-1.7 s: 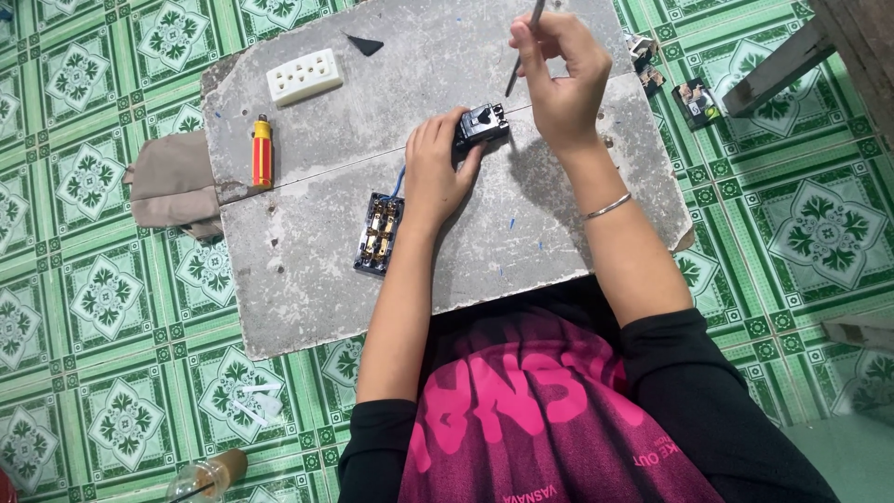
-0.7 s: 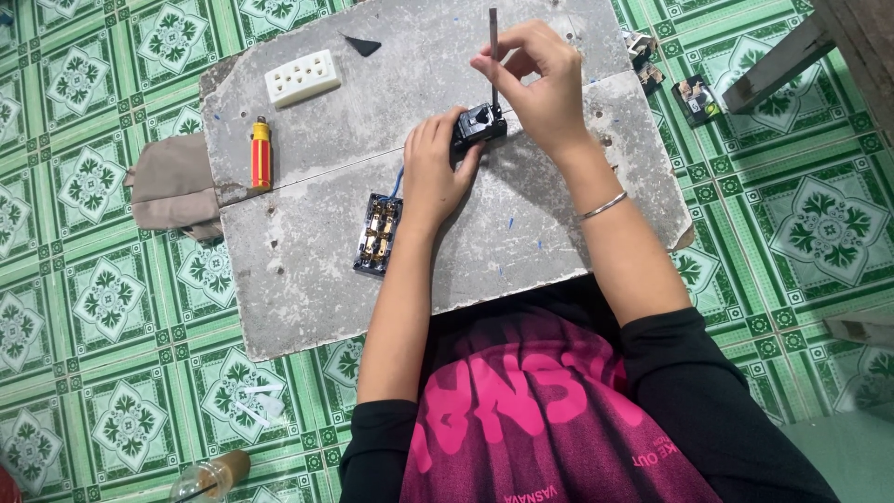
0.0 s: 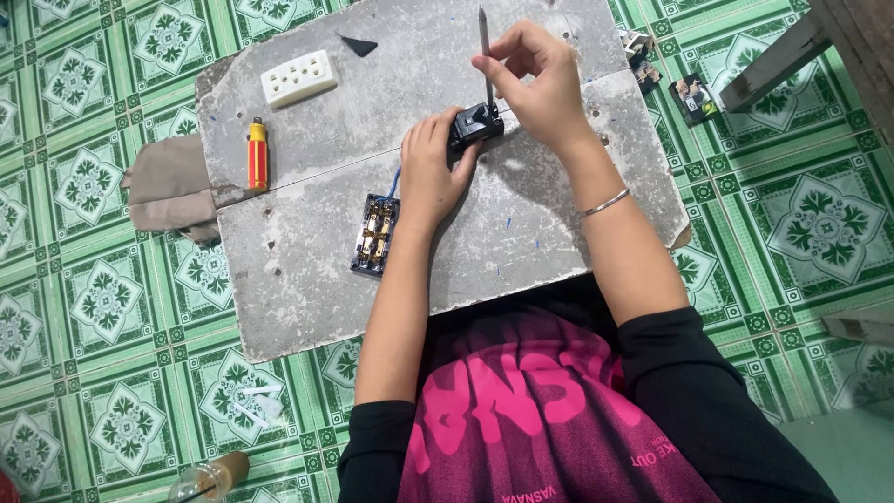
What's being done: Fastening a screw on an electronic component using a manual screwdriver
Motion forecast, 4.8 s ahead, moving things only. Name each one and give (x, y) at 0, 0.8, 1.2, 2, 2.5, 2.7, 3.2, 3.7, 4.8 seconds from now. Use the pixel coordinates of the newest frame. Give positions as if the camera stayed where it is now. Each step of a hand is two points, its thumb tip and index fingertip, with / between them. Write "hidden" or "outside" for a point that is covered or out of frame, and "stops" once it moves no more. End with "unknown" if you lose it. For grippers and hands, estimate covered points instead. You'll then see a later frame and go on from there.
right hand: (472, 60)/(491, 62) (478, 55)/(490, 55) (460, 76)/(468, 72) (471, 63)/(478, 63) (480, 59)/(471, 52) (473, 62)/(475, 61) (476, 64)/(465, 56) (474, 63)/(490, 59) (468, 67)/(484, 63)

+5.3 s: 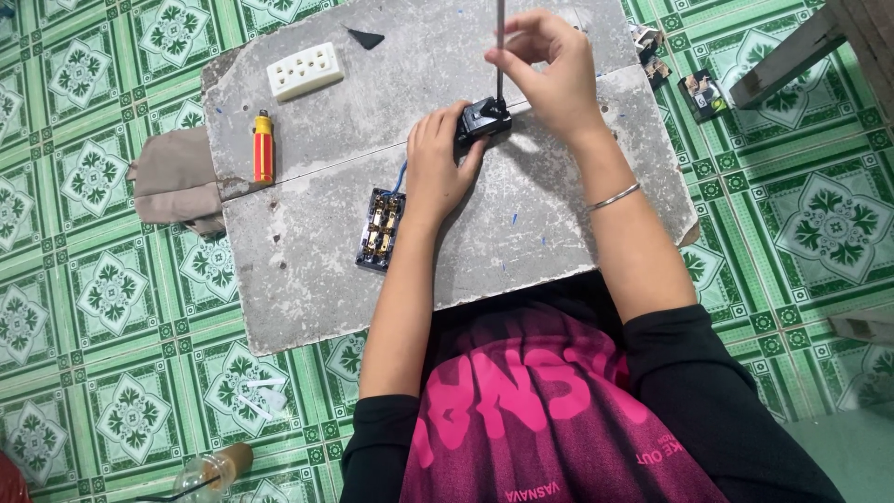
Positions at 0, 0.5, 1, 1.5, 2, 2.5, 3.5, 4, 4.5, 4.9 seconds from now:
right hand: (483, 55)/(498, 34) (478, 66)/(484, 59) (491, 78)/(484, 70) (491, 83)/(480, 75) (483, 83)/(487, 58) (485, 77)/(501, 67) (499, 78)/(486, 60) (484, 82)/(481, 62) (485, 74)/(502, 71) (486, 69)/(505, 64)

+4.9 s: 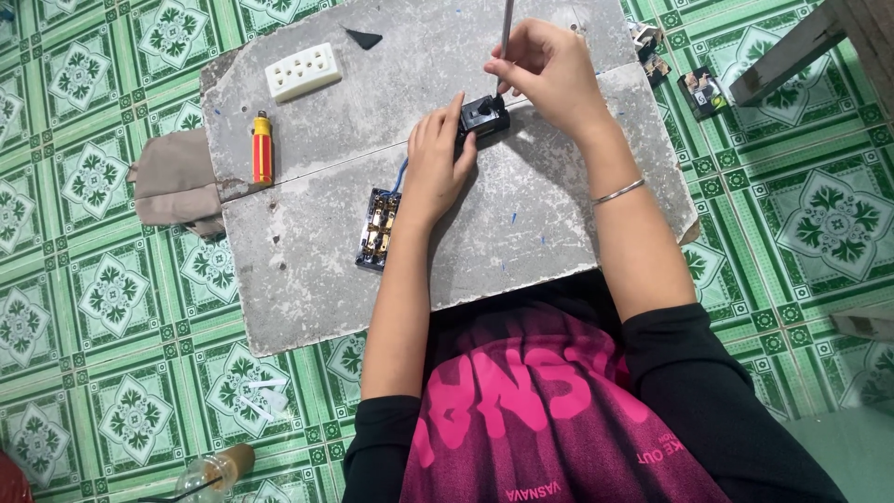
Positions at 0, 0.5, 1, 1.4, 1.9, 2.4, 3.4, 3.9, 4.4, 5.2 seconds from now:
metal screwdriver shaft: (504, 46) (497, 46) (506, 47) (499, 51) (495, 50) (519, 47) (509, 52) (499, 55) (496, 67) (504, 68)
left hand: (473, 137)/(461, 94) (476, 136)/(466, 100) (496, 148)/(467, 98) (479, 140)/(467, 101) stops
right hand: (484, 68)/(503, 62) (490, 62)/(488, 55) (491, 47)/(496, 42) (478, 52)/(489, 55) (478, 48)/(487, 58) (505, 30)/(516, 45) (493, 42)/(498, 53) (485, 46)/(479, 44) (478, 62)/(471, 66) (490, 73)/(496, 68)

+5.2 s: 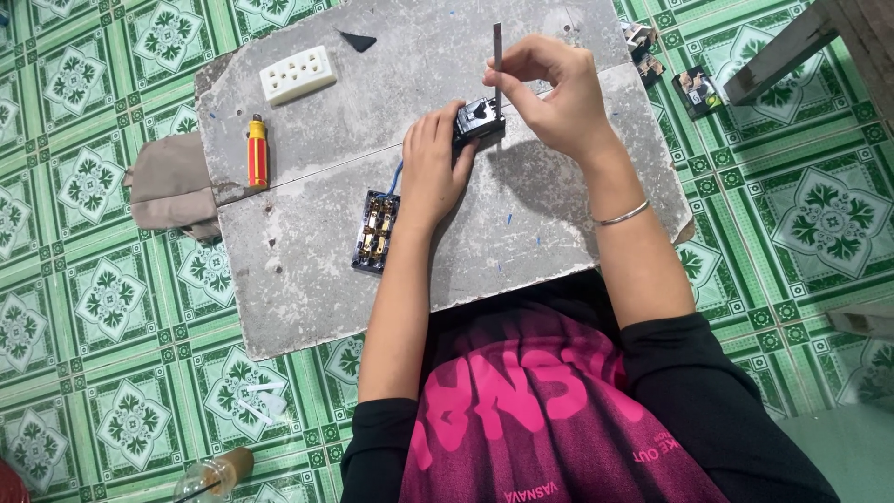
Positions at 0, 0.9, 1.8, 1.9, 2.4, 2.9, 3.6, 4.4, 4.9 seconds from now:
metal screwdriver shaft: (497, 71) (497, 67) (499, 66) (496, 66) (494, 70) (493, 66) (502, 60) (513, 58) (503, 63)

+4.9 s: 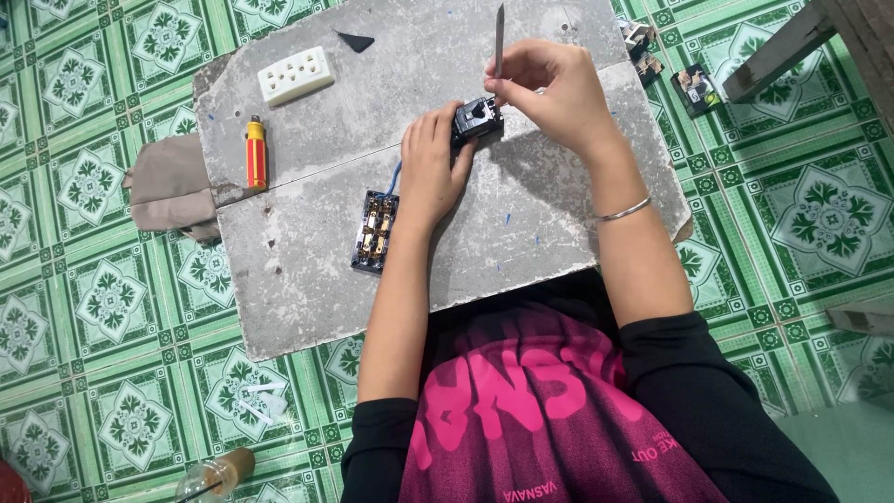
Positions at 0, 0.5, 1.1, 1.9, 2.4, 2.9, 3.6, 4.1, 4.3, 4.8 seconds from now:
right hand: (484, 86)/(488, 77) (490, 95)/(484, 89) (487, 102)/(478, 93) (475, 98)/(506, 89) (484, 97)/(491, 88) (494, 94)/(485, 82) stops

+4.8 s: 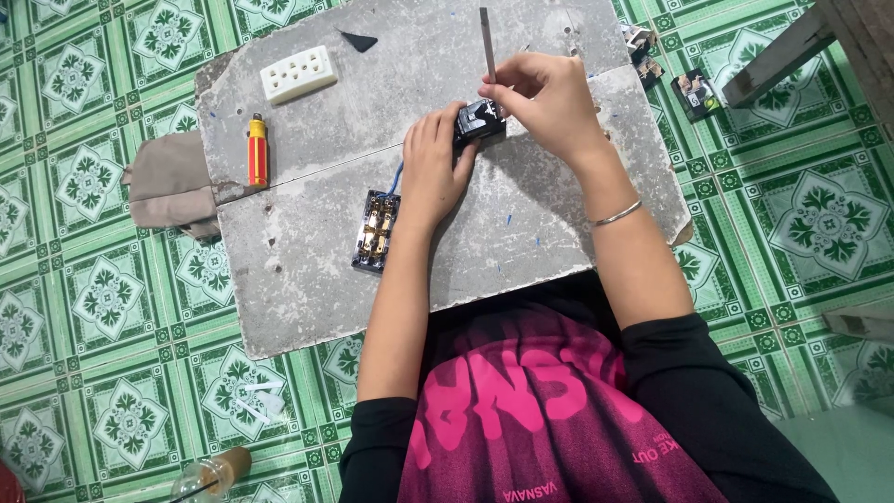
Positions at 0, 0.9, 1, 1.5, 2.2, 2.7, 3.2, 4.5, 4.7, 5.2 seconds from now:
metal screwdriver shaft: (490, 63) (500, 61) (494, 68) (493, 69) (491, 60) (502, 61) (508, 59) (511, 60) stops

